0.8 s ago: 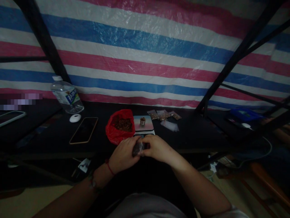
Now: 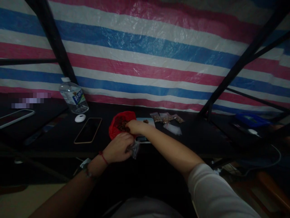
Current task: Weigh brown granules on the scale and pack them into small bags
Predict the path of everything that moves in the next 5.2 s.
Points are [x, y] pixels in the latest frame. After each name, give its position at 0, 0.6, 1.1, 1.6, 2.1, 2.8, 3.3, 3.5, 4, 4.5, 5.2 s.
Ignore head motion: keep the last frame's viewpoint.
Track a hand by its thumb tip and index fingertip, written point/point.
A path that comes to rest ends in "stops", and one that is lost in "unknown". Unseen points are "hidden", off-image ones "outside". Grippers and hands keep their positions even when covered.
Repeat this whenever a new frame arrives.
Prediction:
small clear zip bag: [135, 150] [133, 141] [132, 141] [131, 138] [128, 137] [126, 136] [123, 133] [121, 132] [121, 133] [141, 151] [144, 155]
left hand: [130, 150]/[134, 147] [128, 144]/[130, 140] [128, 144]/[128, 142] [129, 141]/[130, 136] [126, 139]/[126, 135] [125, 138]/[124, 137] [123, 136]/[122, 137] [122, 135]/[120, 135] [128, 135]/[125, 133] [141, 154]/[142, 146] [143, 161]/[146, 153]
right hand: [130, 131]/[126, 130] [123, 126]/[124, 130] [127, 124]/[125, 125] [163, 120]/[160, 120] [164, 129]/[161, 129] [164, 129]/[161, 129] [164, 129]/[162, 129] [165, 128]/[163, 128] [168, 127]/[165, 125] [145, 149]/[143, 148] [143, 161]/[140, 158]

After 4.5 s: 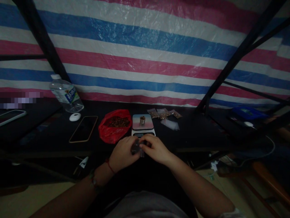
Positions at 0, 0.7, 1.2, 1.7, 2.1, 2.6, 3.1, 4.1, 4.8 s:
small clear cup: [142, 121] [142, 121] [143, 121] [142, 124] [135, 137] [135, 136] [160, 119] [159, 120] [142, 126]
small clear zip bag: [138, 148] [141, 151] [134, 146] [129, 138] [129, 140] [127, 141] [121, 137] [122, 137] [124, 149]
left hand: [138, 151]/[139, 143] [140, 157]/[143, 150] [139, 150]/[138, 144] [136, 141]/[133, 135] [136, 144]/[134, 138] [136, 143]/[133, 138] [130, 136]/[128, 133] [130, 136]/[128, 132] [129, 139]/[135, 138]
right hand: [142, 145]/[139, 145] [140, 157]/[137, 154] [143, 122]/[145, 113] [139, 129]/[139, 118] [134, 143]/[132, 135] [137, 141]/[132, 128] [159, 123]/[157, 112] [156, 123]/[157, 116] [140, 129]/[136, 124]

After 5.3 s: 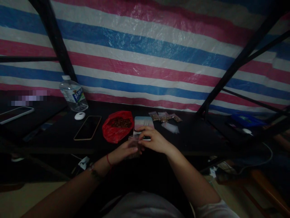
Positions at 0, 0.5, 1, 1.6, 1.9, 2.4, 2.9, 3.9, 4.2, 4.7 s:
small clear zip bag: [134, 145] [139, 132] [137, 138] [139, 137] [138, 139] [136, 142] [137, 143] [174, 121] [179, 117] [180, 123]
left hand: [139, 149]/[143, 146] [137, 141]/[138, 136] [132, 134]/[132, 134] [133, 135]/[132, 135] [134, 136]/[133, 136] [135, 138]/[135, 138] [135, 140]/[136, 140] [130, 131]/[130, 130] [128, 132]/[129, 131] [128, 132]/[128, 132]
right hand: [140, 142]/[139, 142] [141, 131]/[141, 127] [140, 133]/[139, 133] [141, 132]/[141, 133] [139, 136]/[139, 135] [137, 138]/[136, 138] [137, 139]/[136, 140] unknown

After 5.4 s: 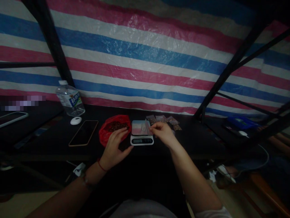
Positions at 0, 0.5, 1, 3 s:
small clear zip bag: [149, 128] [134, 147] [134, 145] [109, 135]
left hand: [131, 145]/[129, 131] [133, 152]/[134, 137] [134, 153]/[136, 139] [112, 136]/[110, 132]
right hand: [151, 129]/[151, 131] [138, 144]/[139, 146] [137, 147]/[135, 143] unknown

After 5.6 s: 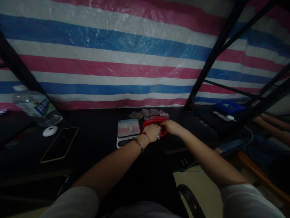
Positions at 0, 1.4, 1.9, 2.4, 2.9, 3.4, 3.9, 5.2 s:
red plastic bag of brown granules: [155, 124] [145, 135] stops
small clear cup: [130, 127] [155, 129] [164, 128] [152, 128] [148, 126] [147, 125] [150, 121] [134, 123]
small clear zip bag: [158, 136] [118, 150] [115, 147] stops
left hand: [158, 134]/[160, 131] [118, 150]/[122, 146] [117, 147]/[119, 143] stops

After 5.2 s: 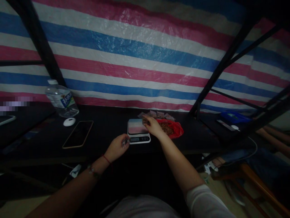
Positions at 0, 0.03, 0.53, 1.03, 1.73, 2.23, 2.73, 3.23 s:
small clear cup: [145, 122] [145, 122] [140, 125] stops
small clear zip bag: [125, 142] [125, 142] [125, 141] [127, 142] [123, 138] [121, 136] [123, 139] [123, 139]
left hand: [128, 143]/[130, 141] [128, 143]/[130, 141] [128, 143]/[130, 141] [130, 145]/[131, 141] [128, 139]/[126, 136] stops
right hand: [145, 124]/[143, 116] [144, 124]/[141, 117] [139, 127]/[141, 118] [164, 134]/[162, 130] [164, 135]/[160, 133] [167, 129]/[165, 128] [159, 129]/[158, 125] [165, 128]/[161, 126]

